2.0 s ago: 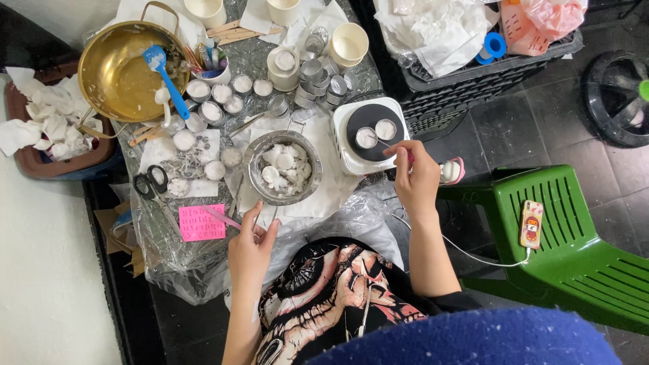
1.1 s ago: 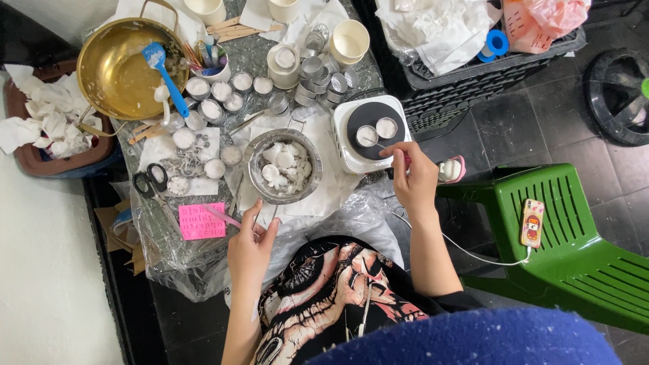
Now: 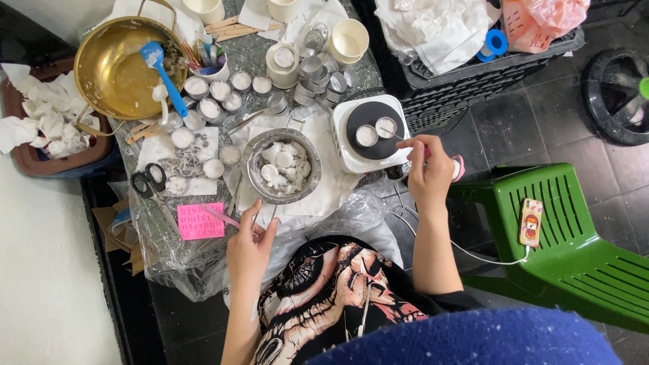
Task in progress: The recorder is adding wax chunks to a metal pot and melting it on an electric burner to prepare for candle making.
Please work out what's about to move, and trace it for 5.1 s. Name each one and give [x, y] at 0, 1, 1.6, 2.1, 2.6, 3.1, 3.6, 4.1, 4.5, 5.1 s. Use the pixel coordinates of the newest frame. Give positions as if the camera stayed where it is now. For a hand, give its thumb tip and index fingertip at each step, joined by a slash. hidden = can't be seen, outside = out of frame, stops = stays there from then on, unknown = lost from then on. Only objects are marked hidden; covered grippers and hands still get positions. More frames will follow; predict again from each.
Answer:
pink-handled metal pick: [411, 145] [415, 145] [410, 143] [416, 146] [414, 140] [416, 143] [419, 141] [404, 148] stops
right hand: [418, 140]/[413, 143] [423, 141]/[418, 146] [411, 138]/[408, 141] [420, 141]/[414, 147] [415, 132]/[412, 137] [419, 136]/[414, 142] [423, 134]/[417, 139] [410, 143]/[404, 147] [398, 142]/[394, 146] [403, 142]/[399, 145]

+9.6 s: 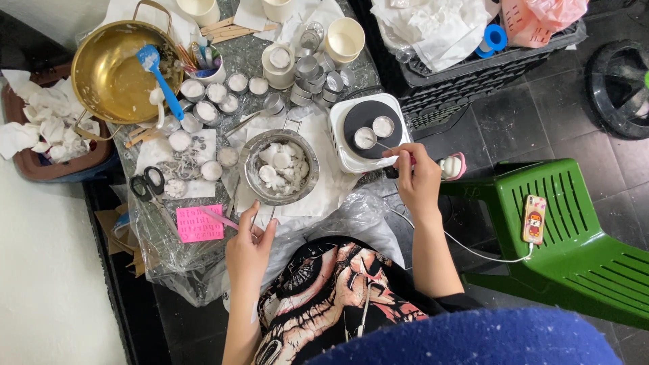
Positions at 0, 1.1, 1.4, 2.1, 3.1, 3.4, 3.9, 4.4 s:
pink-handled metal pick: [399, 152] [397, 152] [398, 156] [405, 156] [323, 196] [321, 195] [331, 190] [334, 193]
right hand: [403, 150]/[398, 151] [398, 147]/[394, 154] [403, 150]/[397, 157] [415, 153]/[408, 152] [337, 206]/[329, 199] [337, 204]/[327, 197] [339, 190]/[332, 190] [344, 191]/[335, 193]

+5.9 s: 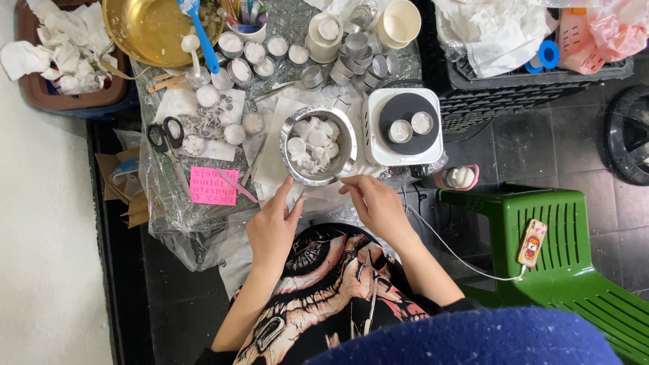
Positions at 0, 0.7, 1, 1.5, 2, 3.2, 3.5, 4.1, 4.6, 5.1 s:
pink-handled metal pick: [343, 181] [386, 174] [438, 150] [427, 152] stops
right hand: [351, 189]/[346, 179] [390, 177]/[385, 172] [443, 151]/[440, 150] [430, 150]/[430, 152] [432, 149]/[428, 154] [433, 151]/[426, 152] [436, 151]/[430, 152] [431, 151]/[425, 153] [432, 151]/[424, 155] [431, 147]/[426, 150]

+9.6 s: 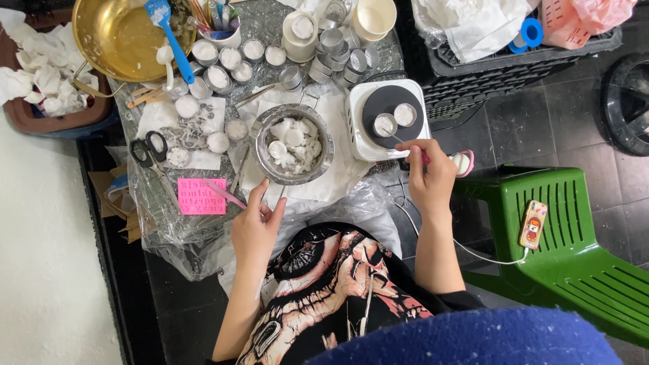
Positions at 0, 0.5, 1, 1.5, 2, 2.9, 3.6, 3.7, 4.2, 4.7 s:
pink-handled metal pick: [411, 147] [422, 142] [375, 167] [319, 183] [323, 188] [346, 180] [349, 181] [348, 178] [324, 181] [328, 179]
right hand: [415, 145]/[407, 146] [434, 142]/[426, 141] [382, 157]/[376, 158] [336, 198]/[331, 192] [350, 203]/[336, 197] [352, 179]/[346, 179] [355, 180]/[349, 182] [356, 178]/[349, 179] [339, 191]/[330, 180] [351, 196]/[333, 179]

